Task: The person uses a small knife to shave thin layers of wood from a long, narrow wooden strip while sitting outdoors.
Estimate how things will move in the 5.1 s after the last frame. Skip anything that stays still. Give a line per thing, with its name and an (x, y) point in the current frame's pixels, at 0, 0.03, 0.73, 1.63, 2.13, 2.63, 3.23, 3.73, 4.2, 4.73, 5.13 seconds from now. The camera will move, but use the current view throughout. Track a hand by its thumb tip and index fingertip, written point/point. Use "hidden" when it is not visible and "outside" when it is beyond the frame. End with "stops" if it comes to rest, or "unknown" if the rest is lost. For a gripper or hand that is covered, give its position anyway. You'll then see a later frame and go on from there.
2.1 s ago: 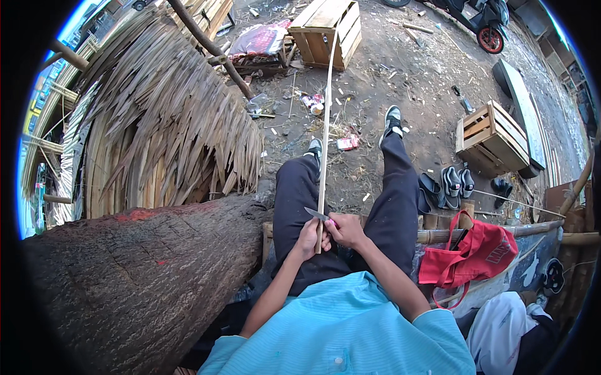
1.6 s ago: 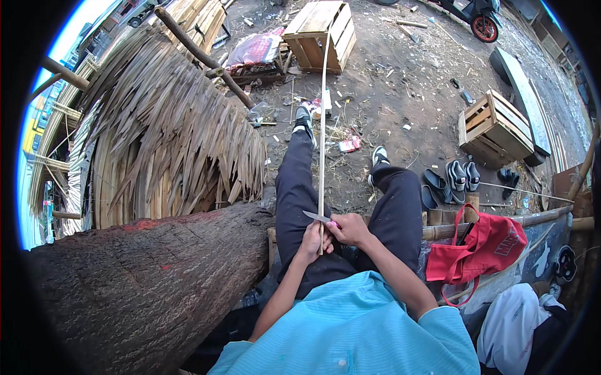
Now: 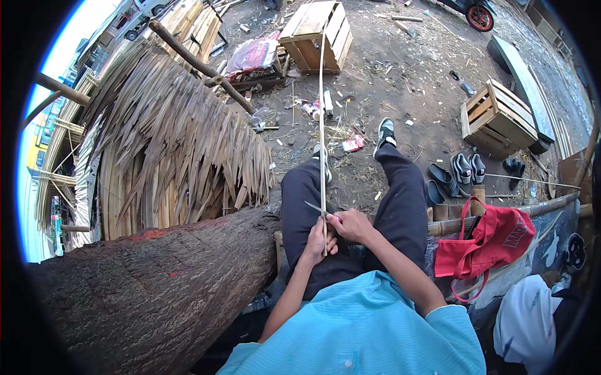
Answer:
small pink-handled knife: (326, 214) (326, 214) (333, 188) (332, 172) (321, 223) (333, 189) (336, 213) (327, 208) (369, 176) (324, 225) (347, 190)
right hand: (329, 214)/(337, 221) (328, 214)/(337, 221) (338, 188)/(351, 195) (331, 169)/(344, 179) (325, 225)/(341, 222) (333, 189)/(348, 193) (340, 212)/(353, 217) (325, 209)/(342, 209) (368, 177)/(376, 189) (324, 228)/(339, 227) (348, 186)/(357, 197)

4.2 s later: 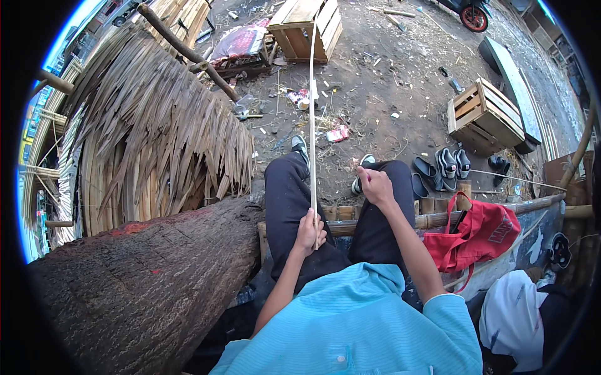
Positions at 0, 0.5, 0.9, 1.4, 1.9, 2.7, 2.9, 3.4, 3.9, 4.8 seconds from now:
long narrow wooden strip: (312, 137) (310, 133) (310, 137) (325, 128) (324, 115) (303, 72) (306, 96) (307, 68) (321, 81) (327, 106)
small pink-handled knife: (358, 167) (311, 215) (335, 180) (341, 179) (339, 174) (342, 176) (346, 177) (355, 167) (355, 171) (345, 188)
left hand: (310, 204)/(319, 218) (303, 204)/(317, 219) (305, 211)/(316, 225) (335, 209)/(334, 215) (335, 225)/(328, 233) (328, 193)/(321, 199) (319, 199)/(312, 204) (338, 182)/(329, 185) (342, 185)/(332, 192) (342, 186)/(343, 189)
right hand: (357, 168)/(364, 179) (311, 218)/(326, 217) (335, 176)/(345, 187) (339, 171)/(345, 183) (338, 167)/(343, 180) (340, 169)/(346, 178) (342, 170)/(348, 181) (350, 163)/(353, 174) (354, 164)/(355, 173) (340, 185)/(346, 191)

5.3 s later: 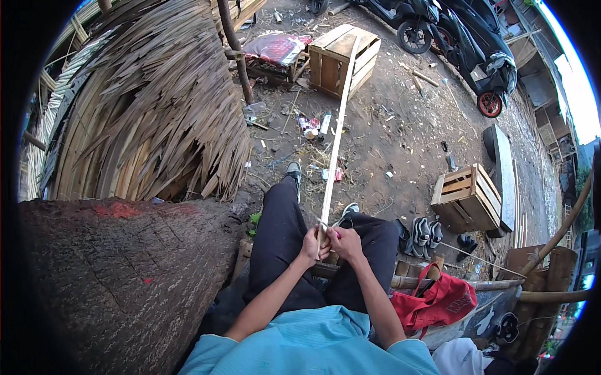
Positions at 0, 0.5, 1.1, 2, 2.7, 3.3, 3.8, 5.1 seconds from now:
small pink-handled knife: (326, 226) (324, 231) (324, 227) (345, 208) (325, 222) (319, 235) stops
right hand: (329, 226)/(332, 234) (322, 230)/(332, 236) (326, 225)/(340, 232) (342, 205)/(355, 213) (323, 220)/(338, 225) (324, 235)/(335, 236) stops

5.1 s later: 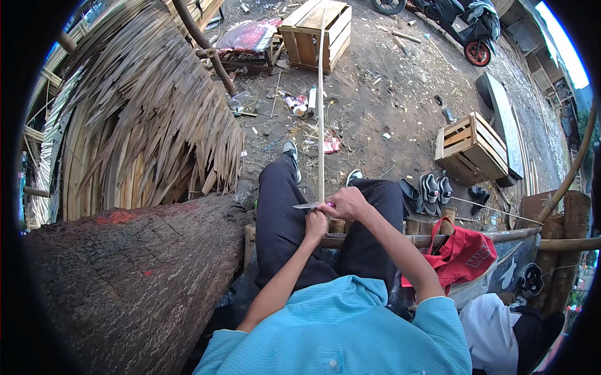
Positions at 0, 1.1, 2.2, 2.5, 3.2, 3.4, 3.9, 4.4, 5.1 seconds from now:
long narrow wooden strip: (321, 122) (320, 122) (327, 134) (322, 131) (322, 139) (325, 133) (322, 134) (322, 139) (317, 136)
small pink-handled knife: (318, 205) (327, 190) (356, 177) (347, 189) (364, 170) (337, 205) (337, 194) (347, 194) (323, 192)
left hand: (318, 198)/(325, 210) (315, 203)/(324, 216) (322, 223)/(327, 234) (318, 217)/(325, 229) (316, 225)/(325, 236) (320, 219)/(328, 231) (318, 221)/(326, 235) stops
right hand: (320, 205)/(337, 204) (328, 190)/(343, 194) (354, 173)/(367, 184) (345, 188)/(355, 197) (360, 166)/(368, 178) (337, 204)/(347, 210) (335, 193)/(351, 200) (344, 190)/(351, 201) (324, 193)/(340, 198)

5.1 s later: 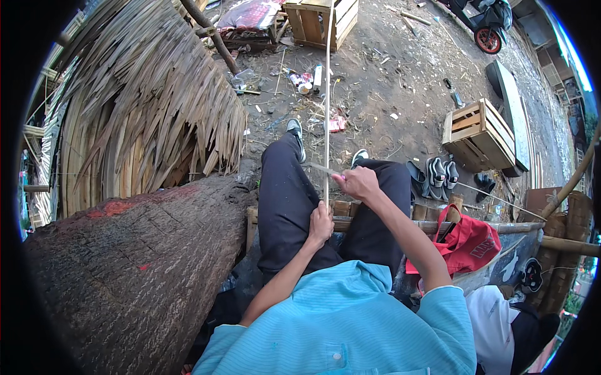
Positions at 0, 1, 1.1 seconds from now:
small pink-handled knife: (332, 172) (336, 188) (339, 187)
right hand: (332, 174)/(348, 179) (331, 194)/(349, 194) (335, 192)/(353, 192)

